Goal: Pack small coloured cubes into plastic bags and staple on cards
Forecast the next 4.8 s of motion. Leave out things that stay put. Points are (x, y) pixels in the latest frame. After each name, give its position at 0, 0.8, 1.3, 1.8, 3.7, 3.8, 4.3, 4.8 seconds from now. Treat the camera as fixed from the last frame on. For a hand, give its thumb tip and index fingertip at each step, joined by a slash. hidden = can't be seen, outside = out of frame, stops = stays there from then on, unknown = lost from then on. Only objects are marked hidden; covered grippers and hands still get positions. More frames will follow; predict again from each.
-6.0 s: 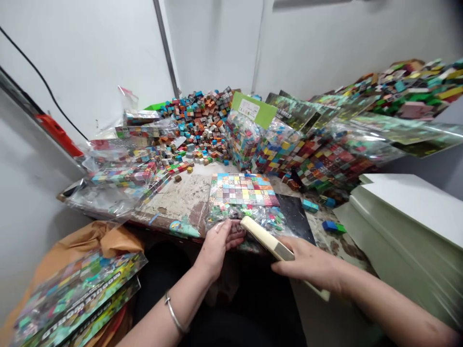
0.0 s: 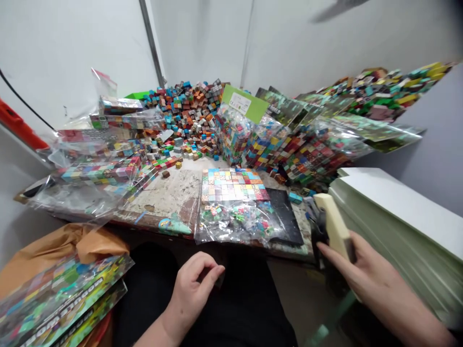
cream plier stapler: (334, 234) (288, 204) (260, 194) stops
clear plastic bag of coloured cubes: (235, 204) (235, 204) (234, 202) (213, 161) (164, 210) (168, 206) (150, 202) (153, 207)
left hand: (219, 269)/(217, 277) (203, 246)/(183, 223) (202, 229)/(201, 215) (155, 140)/(165, 139) (99, 204)/(104, 199) (103, 200)/(105, 197) (57, 159)/(70, 163) (94, 152)/(90, 131)
right hand: (319, 244)/(322, 232) (277, 239)/(290, 210) (259, 220)/(266, 206) (251, 140)/(254, 145) (160, 176)/(175, 175) (164, 176)/(178, 176) (138, 149)/(145, 155) (140, 164)/(141, 165)

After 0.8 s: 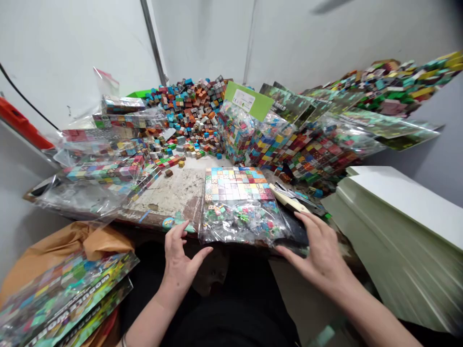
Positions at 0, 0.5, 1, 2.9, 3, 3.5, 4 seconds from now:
cream plier stapler: (295, 203) (266, 193) stops
clear plastic bag of coloured cubes: (240, 204) (238, 201) (216, 160) (168, 211) (172, 207) (153, 202) (157, 207)
left hand: (208, 245)/(187, 222) (206, 228)/(205, 214) (157, 139)/(168, 138) (103, 206)/(108, 200) (107, 201)/(109, 198) (60, 161)/(73, 165) (97, 153)/(92, 131)
right hand: (283, 239)/(297, 209) (265, 220)/(271, 205) (256, 138)/(260, 142) (163, 177)/(179, 175) (167, 177)/(182, 176) (140, 149)/(148, 155) (143, 164)/(145, 165)

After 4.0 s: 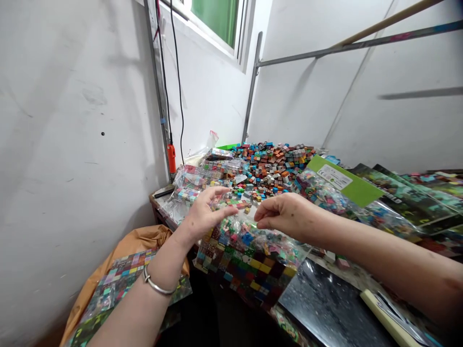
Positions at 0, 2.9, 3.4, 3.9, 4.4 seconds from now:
cream plier stapler: (394, 321) hidden hidden outside outside
clear plastic bag of coloured cubes: (247, 258) (276, 254) (278, 272) (275, 272) (273, 272)
left hand: (239, 209)/(235, 191) (291, 279)/(290, 286) (295, 321)/(298, 324) (297, 329)/(298, 331) (299, 337)/(299, 339)

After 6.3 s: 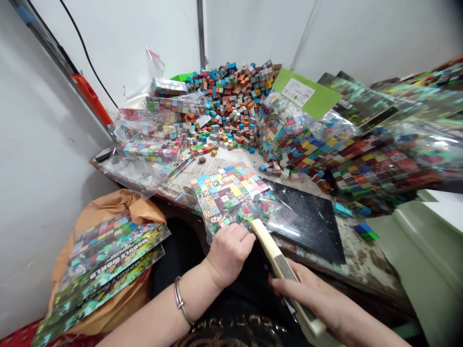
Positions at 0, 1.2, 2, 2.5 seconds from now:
cream plier stapler: (284, 270) (269, 262) (322, 271) (312, 207)
left hand: (253, 238)/(253, 241) (245, 238)/(244, 243) (238, 235)/(241, 237) (236, 246)/(241, 239)
right hand: (275, 280)/(277, 282) (261, 275)/(265, 274) (307, 284)/(309, 273) (304, 213)/(309, 199)

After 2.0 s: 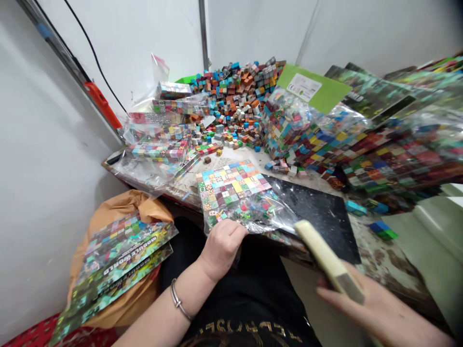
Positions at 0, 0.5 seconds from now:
cream plier stapler: (334, 270) (322, 204)
left hand: (244, 233)/(248, 235) (243, 244)/(248, 236)
right hand: (318, 283)/(320, 271) (313, 211)/(319, 196)

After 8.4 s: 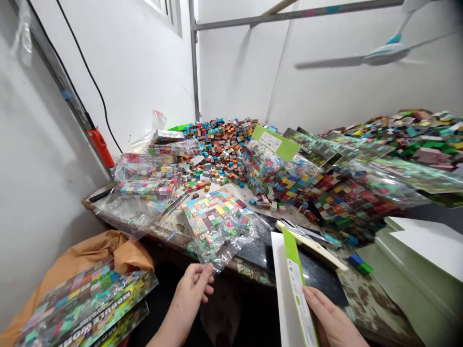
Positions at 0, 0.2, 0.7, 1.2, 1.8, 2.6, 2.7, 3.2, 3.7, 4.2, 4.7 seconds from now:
clear plastic bag of coloured cubes: (221, 224) (219, 224) (217, 223) (214, 223) (213, 222) (213, 222) (215, 224) (217, 225) (218, 223) (211, 221) (212, 224)
folded green header card: (295, 287) (294, 290) (247, 279) (242, 270) (244, 274) (239, 266) (236, 262) (241, 258) (241, 260) (223, 263) (223, 263)
left hand: (209, 265)/(211, 275) (212, 255)/(216, 268) (211, 256)/(214, 269) (206, 255)/(213, 270) (204, 253)/(211, 269) (194, 260)/(215, 271) (203, 272)/(212, 271) (215, 271)/(216, 267) (219, 270)/(219, 271) (196, 265)/(198, 265) (223, 283)/(231, 276)
right hand: (302, 286)/(292, 290) (295, 282)/(291, 287) (257, 260)/(254, 262) (249, 261)/(249, 260) (252, 260)/(253, 261) (244, 255)/(246, 255) (245, 255)/(246, 255) (248, 254)/(251, 253) (262, 237)/(261, 240) (254, 230)/(259, 234) (252, 231)/(258, 233)

